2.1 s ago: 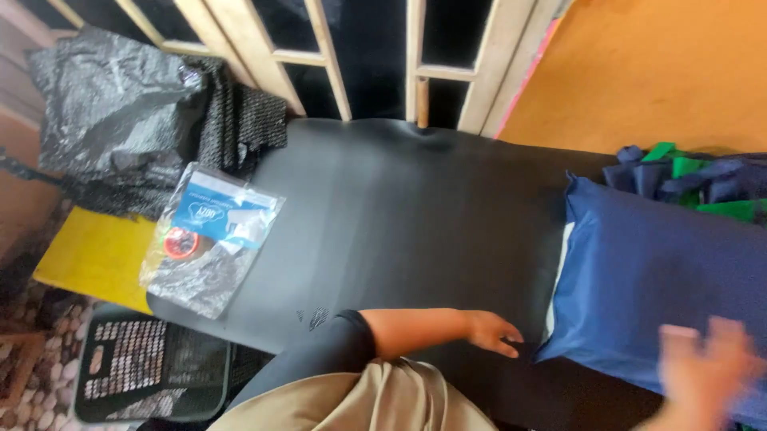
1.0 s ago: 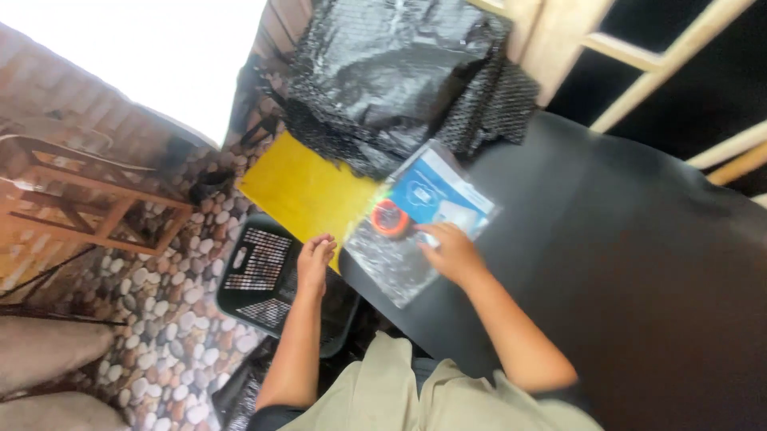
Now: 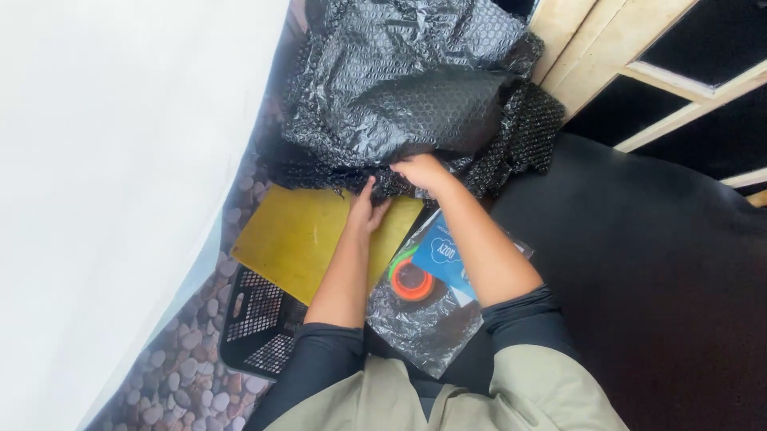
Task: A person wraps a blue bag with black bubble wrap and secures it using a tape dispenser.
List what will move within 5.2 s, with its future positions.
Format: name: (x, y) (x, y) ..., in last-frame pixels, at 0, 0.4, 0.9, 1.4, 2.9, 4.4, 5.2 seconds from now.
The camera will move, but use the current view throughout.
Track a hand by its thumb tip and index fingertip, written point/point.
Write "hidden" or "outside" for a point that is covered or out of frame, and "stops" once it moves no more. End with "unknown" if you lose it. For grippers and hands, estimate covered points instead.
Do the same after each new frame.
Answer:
black bubble wrap sheet: (342, 177) (335, 201) (337, 199) (342, 205) (374, 408) (752, 370) (666, 277)
left hand: (369, 178)/(371, 184) (355, 220)/(352, 216) (323, 225)/(338, 220) (378, 209)/(361, 221) unknown
right hand: (392, 171)/(393, 169) (387, 212)/(394, 163) (399, 171)/(399, 158) (407, 169)/(405, 157) (486, 361)/(465, 325) outside (583, 329)/(569, 285)

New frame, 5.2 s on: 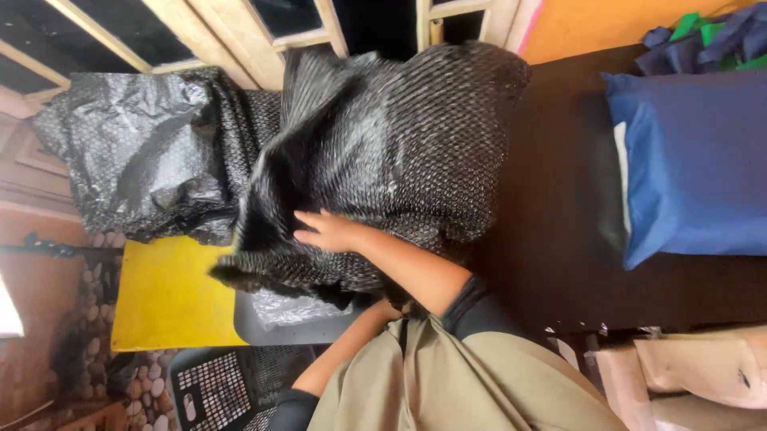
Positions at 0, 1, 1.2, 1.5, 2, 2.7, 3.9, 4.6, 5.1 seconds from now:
filled blue fabric bag: (695, 165) (695, 165) (695, 165) (695, 165) (695, 165) (695, 165) outside (603, 206) (494, 205)
black bubble wrap sheet: (378, 168) (386, 216) (423, 239) (418, 232) (423, 236) (390, 236) (561, 203) stops
left hand: (424, 300)/(418, 289) (245, 284)/(256, 268) (217, 320)/(217, 315) (191, 348)/(176, 346) (255, 260)/(239, 255) (116, 296)/(91, 307) (497, 273)/(478, 232) (494, 231)/(455, 219) (331, 289)/(309, 264)
right hand: (296, 231)/(294, 212) (562, 238)/(565, 204) (595, 262)/(607, 235) (575, 271)/(608, 248) (483, 272)/(502, 242) (481, 273)/(504, 241) (661, 187)/(675, 208) outside (661, 240)/(673, 274)

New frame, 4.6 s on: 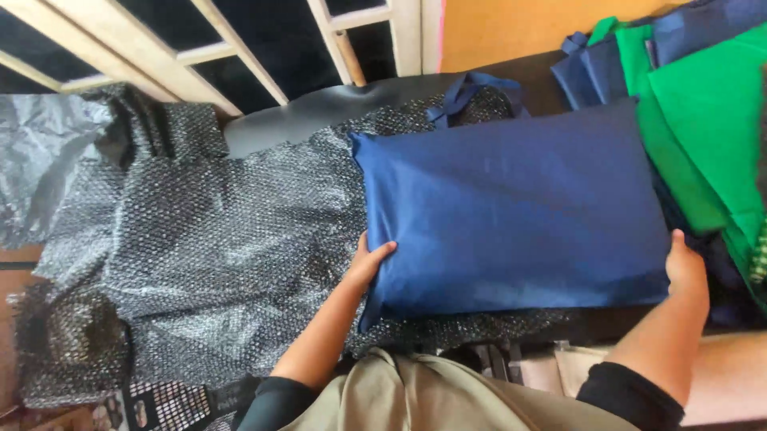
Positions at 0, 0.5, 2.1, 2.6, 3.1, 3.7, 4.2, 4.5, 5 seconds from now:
filled blue fabric bag: (513, 215) (388, 216) (479, 201) (498, 193) (453, 206) (482, 196) stops
black bubble wrap sheet: (252, 245) (252, 245) hidden (492, 314) (492, 314) (450, 318) (446, 324) (448, 335) (536, 313)
left hand: (392, 242)/(369, 229) (220, 303)/(208, 276) (377, 251)/(358, 233) (397, 240)/(372, 222) (315, 256)/(306, 242) (259, 314)/(233, 310) (245, 312)/(234, 305) (253, 313)/(245, 293) (372, 279)/(373, 269)
right hand: (678, 222)/(682, 240) (545, 253)/(560, 287) unknown

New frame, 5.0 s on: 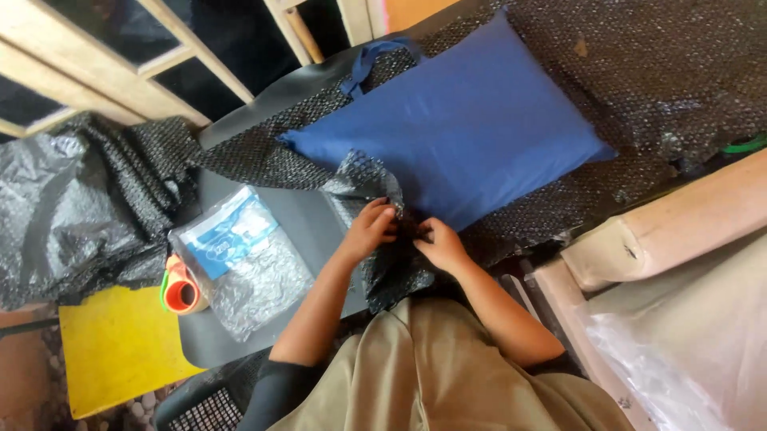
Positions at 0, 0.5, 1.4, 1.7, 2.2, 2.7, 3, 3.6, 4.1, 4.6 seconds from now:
black bubble wrap sheet: (545, 210) (547, 206) (535, 208) (553, 190) (580, 166) (576, 146) (572, 167) (618, 158) (596, 175) (594, 178)
left hand: (397, 216)/(393, 212) (385, 230)/(365, 195) (373, 214)/(365, 183) (297, 175)/(293, 180) (285, 119)/(283, 122) (309, 97)/(297, 89) (390, 160)/(362, 131) (352, 182)/(323, 164) (371, 233)/(342, 230) (374, 240)/(342, 236)
right hand: (411, 245)/(416, 229) (410, 272)/(420, 249) (371, 238)/(367, 214) (382, 238)/(381, 203) (390, 235)/(381, 201) (390, 228)/(383, 197) (391, 229)/(383, 194) (475, 205)/(465, 164) (439, 216)/(418, 188) (437, 219)/(416, 183)

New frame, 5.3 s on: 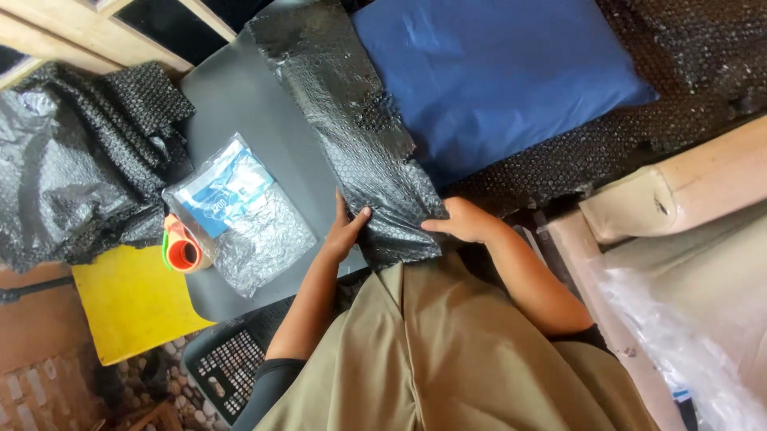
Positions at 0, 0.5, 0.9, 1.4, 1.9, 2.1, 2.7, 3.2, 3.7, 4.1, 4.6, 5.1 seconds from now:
filled blue fabric bag: (497, 72) (497, 72) (497, 72) (431, 71) outside stops
black bubble wrap sheet: (587, 146) (619, 130) outside outside outside (619, 18) outside (411, 79) (401, 102) (397, 103) (397, 96) (390, 99)
left hand: (370, 202)/(335, 188) (389, 164)/(356, 122) (403, 157)/(365, 118) (365, 137)/(333, 117) (347, 132)/(302, 119) (347, 133)/(302, 121) (348, 134)/(305, 117) (339, 133)/(328, 134) (337, 137)/(320, 133) (339, 143)/(341, 118) stops
right hand: (418, 222)/(426, 222) (441, 215)/(447, 207) (626, 54)/(627, 46) (545, 72)/(543, 66) outside outside outside (386, 208)/(396, 203) (394, 226)/(376, 225) (401, 240)/(382, 214) (531, 145)/(531, 163) (545, 177)/(544, 188)

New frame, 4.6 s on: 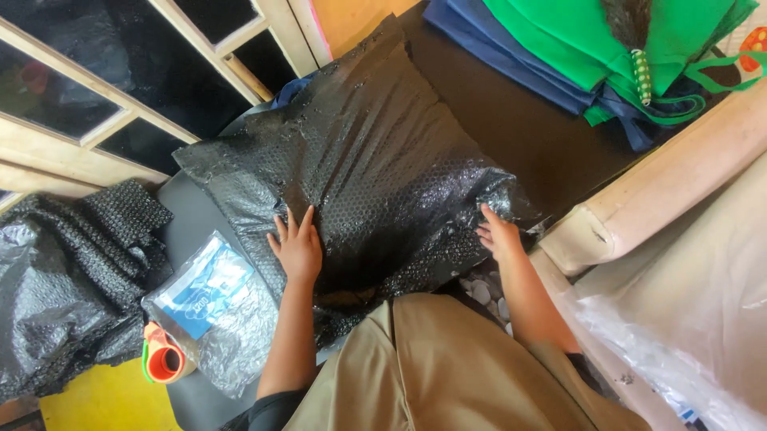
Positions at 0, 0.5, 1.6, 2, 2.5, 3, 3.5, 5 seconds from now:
orange tape dispenser: (164, 357) (164, 357) (164, 357) (164, 357) (164, 357) (172, 356) (133, 389) outside
clear plastic packet with blue label: (216, 311) (216, 311) (216, 311) (216, 311) (216, 311) (216, 311) (178, 348) (131, 322)
left hand: (311, 228)/(311, 207) (311, 229)/(312, 207) (315, 231)/(312, 210) (314, 230)/(308, 210) (261, 280)/(244, 267) (198, 367)/(180, 363) (158, 387)/(153, 399) outside
right hand: (481, 204)/(486, 218) (501, 228)/(503, 238) (315, 226)/(293, 201) (318, 233)/(299, 204) (329, 252)/(317, 216) (321, 244)/(318, 210) (349, 239)/(343, 224) (104, 253)/(88, 242)

